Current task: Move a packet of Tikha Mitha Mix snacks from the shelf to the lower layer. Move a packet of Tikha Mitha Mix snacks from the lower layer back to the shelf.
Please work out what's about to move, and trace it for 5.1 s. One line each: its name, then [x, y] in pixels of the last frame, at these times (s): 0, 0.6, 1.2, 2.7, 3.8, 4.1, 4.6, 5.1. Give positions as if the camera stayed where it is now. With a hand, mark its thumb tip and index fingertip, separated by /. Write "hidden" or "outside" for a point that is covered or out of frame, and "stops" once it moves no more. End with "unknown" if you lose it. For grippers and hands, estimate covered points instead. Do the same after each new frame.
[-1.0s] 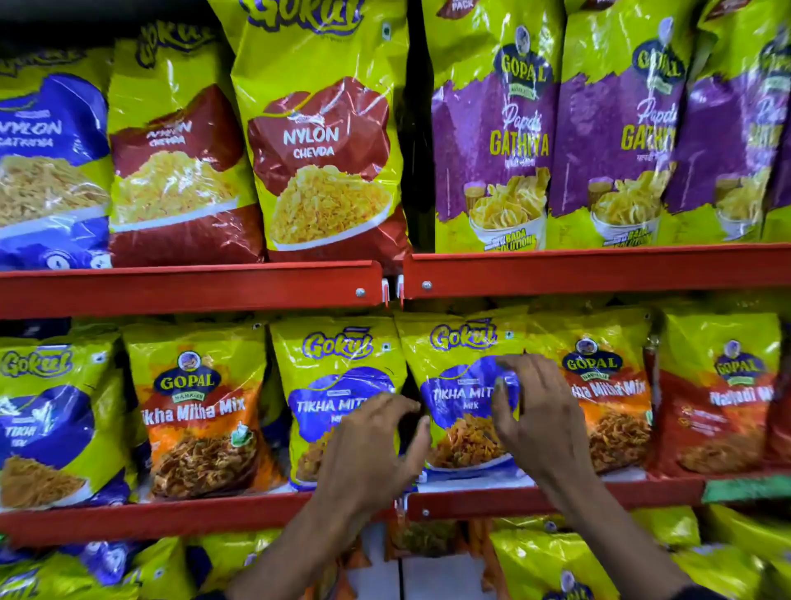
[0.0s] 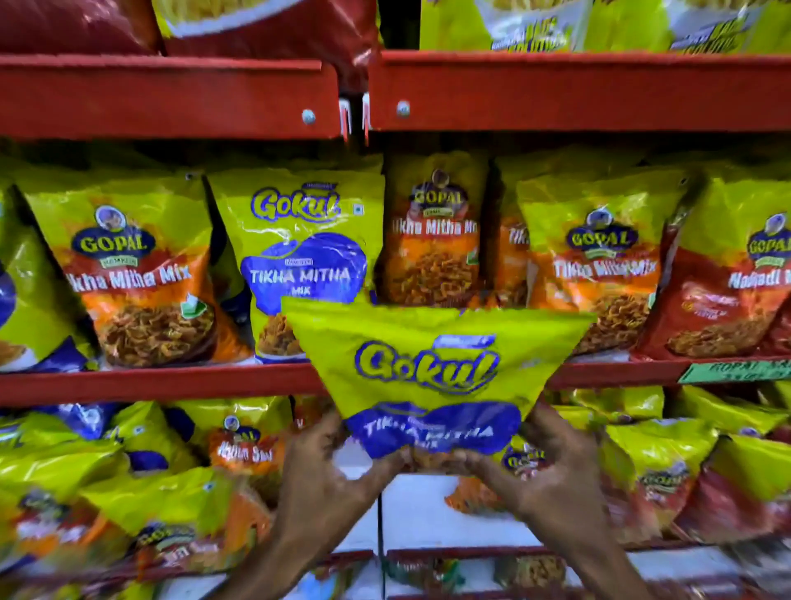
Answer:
yellow and blue Gokul Tikha Mitha Mix packet: [435, 386] [383, 462] [388, 431] stops
yellow and orange Gopal Tikha Mitha Mix packet: [134, 272] [134, 272] [134, 272] [266, 292] [456, 266] [457, 271] [459, 268] [453, 264]
left hand: [405, 452]/[389, 412] [374, 492]/[368, 461] [306, 430]/[294, 367] [240, 366]/[222, 338] [444, 282]/[407, 235] [407, 224]/[422, 190] [404, 208]/[420, 182] [447, 269]/[441, 214]
right hand: [459, 461]/[480, 412] [396, 479]/[400, 471] [359, 390]/[352, 349] [289, 367]/[315, 322] [491, 280]/[514, 249] [514, 201]/[502, 183] [516, 209]/[501, 182] [472, 256]/[478, 205]

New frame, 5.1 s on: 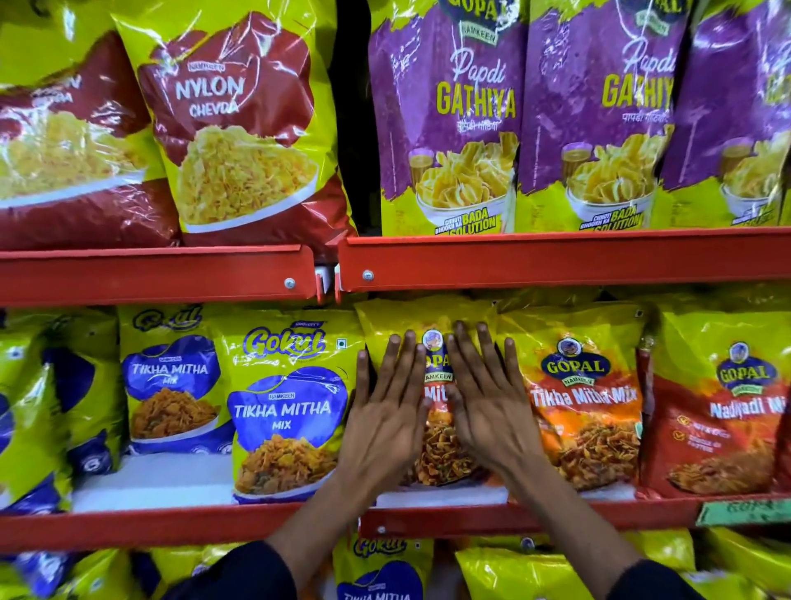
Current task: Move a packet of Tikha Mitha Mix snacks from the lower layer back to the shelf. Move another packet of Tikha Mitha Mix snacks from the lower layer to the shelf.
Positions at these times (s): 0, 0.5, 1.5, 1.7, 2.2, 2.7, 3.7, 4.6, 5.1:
yellow and blue Gokul Tikha Mitha Mix packet: [383, 573] [383, 573] outside [308, 563] [196, 483] [96, 411] [118, 416] [105, 411] [113, 411]
left hand: [427, 399]/[418, 346] [371, 594]/[375, 542] outside outside/[279, 598] [182, 542]/[177, 516] [89, 431]/[89, 424] [77, 339]/[93, 323] [165, 447]/[153, 390] [283, 440]/[273, 378]
right hand: [451, 386]/[453, 337] [435, 563]/[411, 513] outside outside/[371, 561] [235, 544]/[258, 494] [103, 438]/[148, 423] [208, 359]/[217, 357] [243, 428]/[263, 373] [385, 404]/[401, 358]

